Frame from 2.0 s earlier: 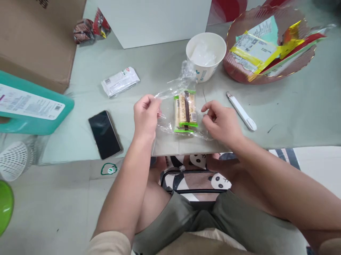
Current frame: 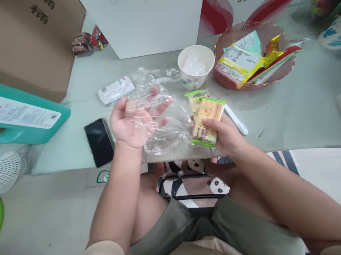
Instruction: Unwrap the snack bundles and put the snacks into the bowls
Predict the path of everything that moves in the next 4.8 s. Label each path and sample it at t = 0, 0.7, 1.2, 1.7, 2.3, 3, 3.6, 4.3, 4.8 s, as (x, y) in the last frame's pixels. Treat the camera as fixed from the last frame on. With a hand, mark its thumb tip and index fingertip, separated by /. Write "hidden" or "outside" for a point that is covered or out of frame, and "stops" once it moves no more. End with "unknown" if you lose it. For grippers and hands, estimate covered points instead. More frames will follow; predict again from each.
green-edged cracker packets: (207, 119) outside (246, 32) (247, 33) stops
clear plastic wrap: (158, 113) (157, 108) (157, 108) (159, 108) (159, 109) (176, 125) (181, 116) (176, 149) (178, 127)
left hand: (129, 94)/(131, 120) (128, 96)/(126, 120) (127, 96)/(128, 119) (130, 95)/(129, 118) (123, 96)/(128, 117) (143, 102)/(139, 116) (138, 102)/(132, 119) (178, 131)/(178, 121) (155, 111)/(151, 113)
right hand: (199, 120)/(195, 110) (292, 7)/outside (260, 36)/(258, 35) unknown

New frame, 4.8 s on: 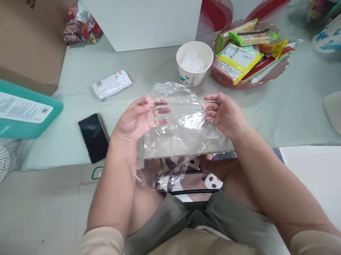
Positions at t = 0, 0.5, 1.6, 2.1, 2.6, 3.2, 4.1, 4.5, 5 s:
clear plastic wrap: (175, 124) (159, 106) (202, 112) (177, 120) (174, 118) (180, 116) (175, 151) (185, 114) (188, 112)
left hand: (153, 107)/(149, 109) (123, 86)/(125, 97) (152, 115)/(144, 93) (142, 106)/(131, 93) (132, 102)/(128, 91) (137, 84)/(128, 91) (186, 139)/(173, 136) (149, 87)/(159, 100) (174, 109)/(174, 114)
right hand: (214, 88)/(205, 100) (195, 102)/(191, 108) (220, 101)/(249, 75) (216, 108)/(221, 92) (215, 107)/(217, 96) (228, 97)/(234, 93) (181, 152)/(175, 141) (187, 119)/(192, 123) (202, 100)/(195, 110)

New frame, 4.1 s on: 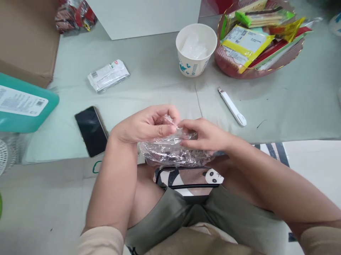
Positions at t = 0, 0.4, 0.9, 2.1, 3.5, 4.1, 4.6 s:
clear plastic wrap: (173, 144) (184, 105) (188, 103) (182, 111) (185, 123) (185, 116) (185, 112)
left hand: (184, 130)/(171, 128) (145, 73)/(156, 90) (172, 100)/(173, 106) (167, 86)/(164, 86) (174, 120)/(180, 98) (191, 124)/(195, 104) (185, 115)/(184, 110)
right hand: (180, 145)/(174, 135) (186, 111)/(192, 115) (203, 89)/(196, 101) (199, 100)/(202, 99) (190, 115)/(190, 107) (183, 121)/(182, 120) (189, 111)/(192, 111)

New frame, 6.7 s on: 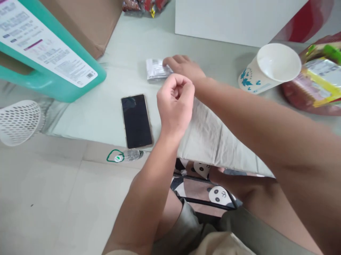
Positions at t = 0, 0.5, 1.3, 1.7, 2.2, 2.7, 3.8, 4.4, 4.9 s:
white snack packets: (163, 69) (237, 114) (245, 118) (244, 120) (245, 121) (244, 116) (230, 97) (246, 116) (247, 113)
clear plastic wrap: (163, 69) (237, 114) (245, 118) (244, 120) (245, 121) (244, 116) (230, 97) (247, 118) (249, 116)
white utility knife: (290, 135) (290, 135) (287, 128) (290, 133) (278, 143) (279, 150) (285, 125) (328, 135) (328, 135)
left hand: (189, 82)/(191, 89) (209, 87)/(206, 98) (259, 127)/(244, 113) (254, 130)/(245, 104) (254, 132)/(251, 120) (262, 124)/(248, 113) (243, 98)/(228, 96) (259, 125)/(255, 116) (257, 123)/(254, 114)
right hand: (172, 81)/(165, 68) (250, 126)/(240, 116) (283, 135)/(289, 135) (285, 137)/(282, 128) (273, 138)/(260, 120) (269, 146)/(253, 125) (281, 132)/(281, 126) (255, 139)/(247, 138) (258, 138)/(260, 143)

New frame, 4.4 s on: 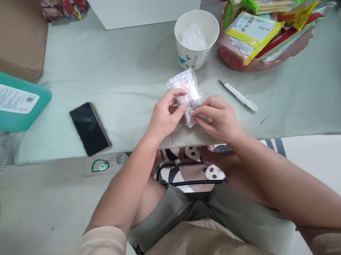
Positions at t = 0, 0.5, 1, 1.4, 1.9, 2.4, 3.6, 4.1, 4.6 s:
white snack packets: (185, 97) (185, 94) (189, 106) (192, 114) (181, 97) (177, 96) (187, 101) (194, 100) (195, 118)
clear plastic wrap: (188, 98) (188, 96) (208, 94) (210, 77) (188, 73) (179, 80) (181, 82) (182, 98) (182, 105)
right hand: (193, 118)/(190, 118) (195, 116)/(198, 120) (224, 91)/(229, 99) (239, 84)/(235, 86) (197, 119)/(192, 122) (199, 127)/(193, 131) (191, 124)/(180, 124) (189, 115)/(198, 92) (193, 111)/(191, 105)

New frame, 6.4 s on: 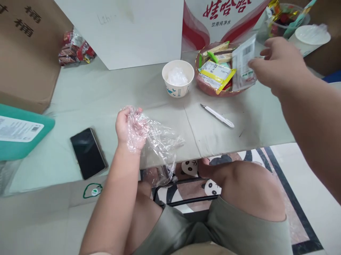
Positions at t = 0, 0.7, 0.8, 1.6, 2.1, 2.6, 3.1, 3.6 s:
clear plastic wrap: (155, 140) (154, 137) (158, 136) (179, 116) (178, 118) (172, 122) (166, 126) (166, 130)
left hand: (133, 109)/(130, 114) (148, 108)/(146, 112) (152, 111)/(153, 115) (130, 100)/(148, 111) (139, 112)/(143, 120) (130, 106)/(134, 116) (115, 111)/(127, 115) (103, 106)/(126, 120)
right hand: (249, 62)/(257, 48) (189, 131)/(187, 106) (173, 150)/(170, 120) (207, 106)/(201, 112) (211, 99)/(210, 104) (201, 110)/(207, 100) (208, 112)/(202, 109) (201, 112)/(196, 102)

